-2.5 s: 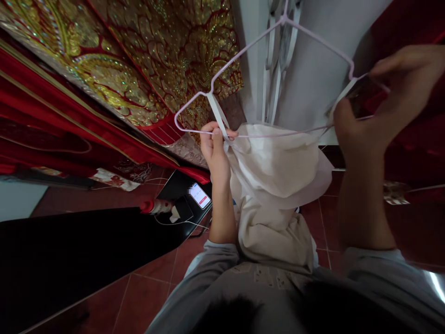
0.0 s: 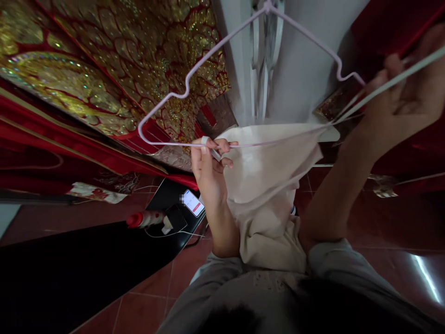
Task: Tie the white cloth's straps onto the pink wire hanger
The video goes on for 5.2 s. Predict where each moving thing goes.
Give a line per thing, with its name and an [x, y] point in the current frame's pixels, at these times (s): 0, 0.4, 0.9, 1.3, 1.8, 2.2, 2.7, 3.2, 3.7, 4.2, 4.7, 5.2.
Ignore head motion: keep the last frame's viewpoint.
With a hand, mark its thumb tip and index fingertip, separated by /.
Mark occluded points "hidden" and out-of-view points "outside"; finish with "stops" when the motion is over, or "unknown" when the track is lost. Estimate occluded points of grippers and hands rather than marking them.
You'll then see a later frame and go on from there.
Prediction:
pink wire hanger: [259, 88] [266, 85] [268, 84] [274, 87] [263, 85] [273, 85] [272, 85] [273, 88] [269, 88] [266, 88] [265, 86] [263, 86]
white cloth with straps: [268, 184] [270, 184] [260, 183] [260, 186] [260, 185] [268, 186] [273, 184] [272, 186] [263, 188] [255, 186] [264, 187] [265, 184]
left hand: [204, 142]/[211, 147] [210, 140]/[216, 144] [185, 154]/[179, 146] [186, 117]/[177, 110] [180, 131]/[181, 129] [197, 133]/[205, 139] [197, 133]/[204, 139] [197, 133]/[205, 138] [212, 145]/[224, 148] [169, 133]/[171, 122] [193, 128]/[205, 141] [193, 131]/[203, 143]
right hand: [319, 103]/[308, 92] [321, 139]/[315, 125] [284, 142]/[269, 141] [291, 141]/[276, 145] [279, 146]/[263, 139] [361, 121]/[383, 108] [340, 97]/[356, 80] [344, 101]/[381, 53] [263, 148]/[257, 139] [261, 150]/[255, 139] [311, 134]/[309, 130] [369, 91]/[428, 39]

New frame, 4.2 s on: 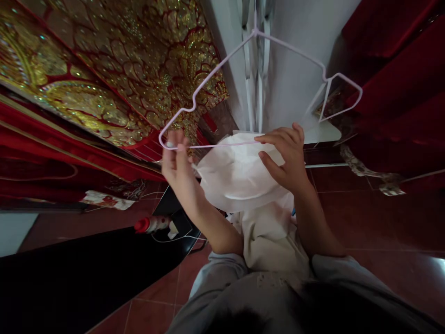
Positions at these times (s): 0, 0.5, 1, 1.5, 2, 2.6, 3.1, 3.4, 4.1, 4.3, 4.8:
pink wire hanger: [259, 96] [257, 95] [254, 96] [262, 96] [265, 95] [268, 92] [254, 97] [255, 99] [261, 98] [260, 96] [255, 97]
white cloth with straps: [254, 188] [262, 189] [262, 186] [260, 189] [255, 189] [262, 189] [265, 190] [261, 191] [255, 190] stops
left hand: [172, 142]/[174, 132] [193, 137]/[205, 148] [193, 140]/[202, 150] [197, 151]/[201, 143] [181, 121]/[194, 121] [180, 142]/[191, 144] [169, 136]/[181, 144] [179, 140]/[188, 143] [168, 138]/[175, 134] [181, 138]/[191, 145] [174, 136]/[183, 146]
right hand: [258, 154]/[252, 143] [307, 136]/[305, 132] [355, 94]/[402, 46] [270, 157]/[270, 140] [276, 154]/[276, 143] [292, 146]/[300, 125] [305, 108]/[330, 85] [266, 154]/[261, 141] [268, 155]/[261, 142] [301, 137]/[314, 115] [350, 88]/[387, 48]

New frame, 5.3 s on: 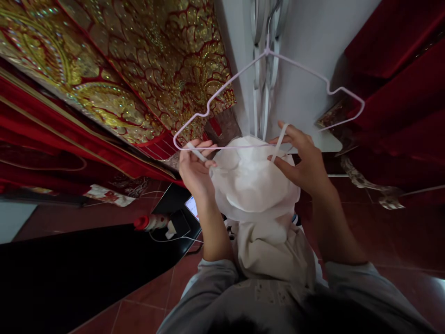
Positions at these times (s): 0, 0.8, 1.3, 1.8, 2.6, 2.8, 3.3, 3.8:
white cloth with straps: [259, 193] [260, 194] [270, 193] [262, 192] [261, 190] [262, 191] stops
left hand: [187, 150]/[194, 146] [189, 130]/[193, 134] [194, 135]/[198, 142] [214, 149]/[214, 146] [203, 138]/[219, 144] [196, 136]/[210, 149] [201, 136]/[215, 151] [209, 140]/[220, 151]
right hand: [268, 158]/[276, 124] [266, 160]/[280, 127] [328, 118]/[348, 97] [265, 160]/[262, 148] [280, 156]/[280, 140] [327, 128]/[344, 104] [326, 112]/[371, 63] [284, 153]/[287, 138]

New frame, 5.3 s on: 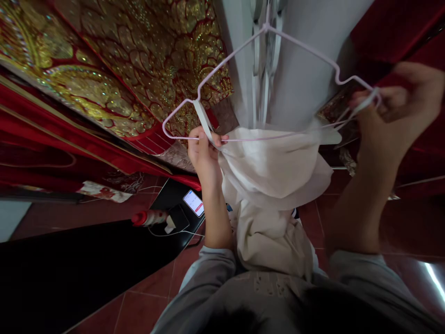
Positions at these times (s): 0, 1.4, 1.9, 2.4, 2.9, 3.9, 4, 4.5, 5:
white cloth with straps: [271, 187] [255, 186] [262, 187] [266, 184] [261, 189] [258, 188] [258, 188] [269, 186] [268, 187]
left hand: [200, 125]/[205, 134] [166, 131]/[172, 123] [198, 128]/[207, 135] [200, 131]/[205, 135] [193, 130]/[202, 130] [180, 134]/[183, 132] [179, 137]/[190, 139] [173, 133]/[188, 146] [180, 134]/[194, 149]
right hand: [354, 104]/[392, 72] [262, 155]/[259, 139] [338, 118]/[335, 108] [344, 97]/[406, 50] [267, 159]/[274, 126] [263, 160]/[273, 126] [262, 162]/[272, 128] [307, 115]/[331, 93] unknown

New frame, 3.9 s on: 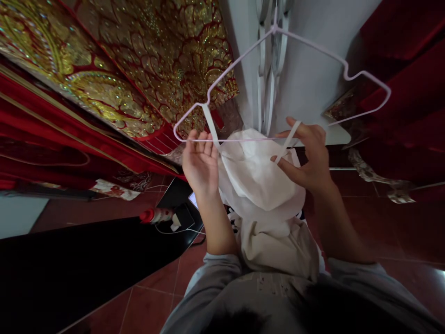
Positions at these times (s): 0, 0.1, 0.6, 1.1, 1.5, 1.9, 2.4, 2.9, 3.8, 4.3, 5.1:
pink wire hanger: [278, 93] [273, 91] [269, 94] [277, 95] [279, 93] [278, 92] [277, 93] [280, 91] [282, 91] [267, 94] [268, 93]
white cloth with straps: [263, 187] [263, 188] [275, 186] [273, 187] [268, 188] [266, 188] [261, 188] [268, 189] [273, 189] [261, 189] [264, 187]
left hand: [187, 135]/[190, 133] [187, 137]/[197, 139] [181, 134]/[195, 146] [187, 134]/[200, 148] [195, 137]/[207, 139] [222, 150]/[228, 146] [170, 139]/[168, 127] [204, 133]/[214, 144] [205, 131]/[215, 144] [194, 147]/[197, 138] [186, 143]/[183, 134]
right hand: [269, 160]/[279, 126] [267, 162]/[277, 128] [314, 115]/[339, 92] unknown

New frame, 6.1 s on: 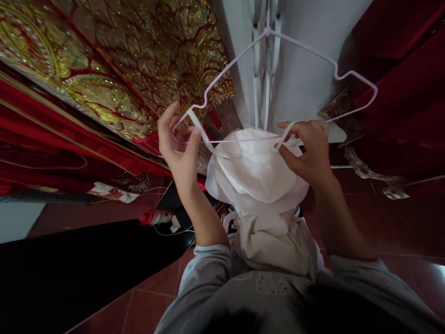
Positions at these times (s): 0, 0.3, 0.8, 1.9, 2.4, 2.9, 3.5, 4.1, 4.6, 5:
pink wire hanger: [271, 95] [272, 91] [266, 93] [263, 95] [254, 94] [264, 94] [268, 94] stops
white cloth with straps: [259, 186] [262, 186] [272, 185] [260, 186] [256, 188] [263, 187] [268, 184] [273, 186] [265, 186] [261, 185]
left hand: [196, 124]/[177, 115] [186, 129]/[197, 137] [180, 130]/[187, 140] [151, 126]/[161, 124] [181, 133]/[195, 136] [185, 133]/[199, 142] [189, 135]/[201, 143] [194, 136]/[204, 145] [195, 141]/[208, 145] [186, 152]/[188, 142]
right hand: [276, 145]/[275, 131] [285, 143]/[290, 125] [318, 115]/[338, 88] [270, 148]/[265, 141] [277, 145]/[263, 138] [361, 87]/[349, 69] unknown

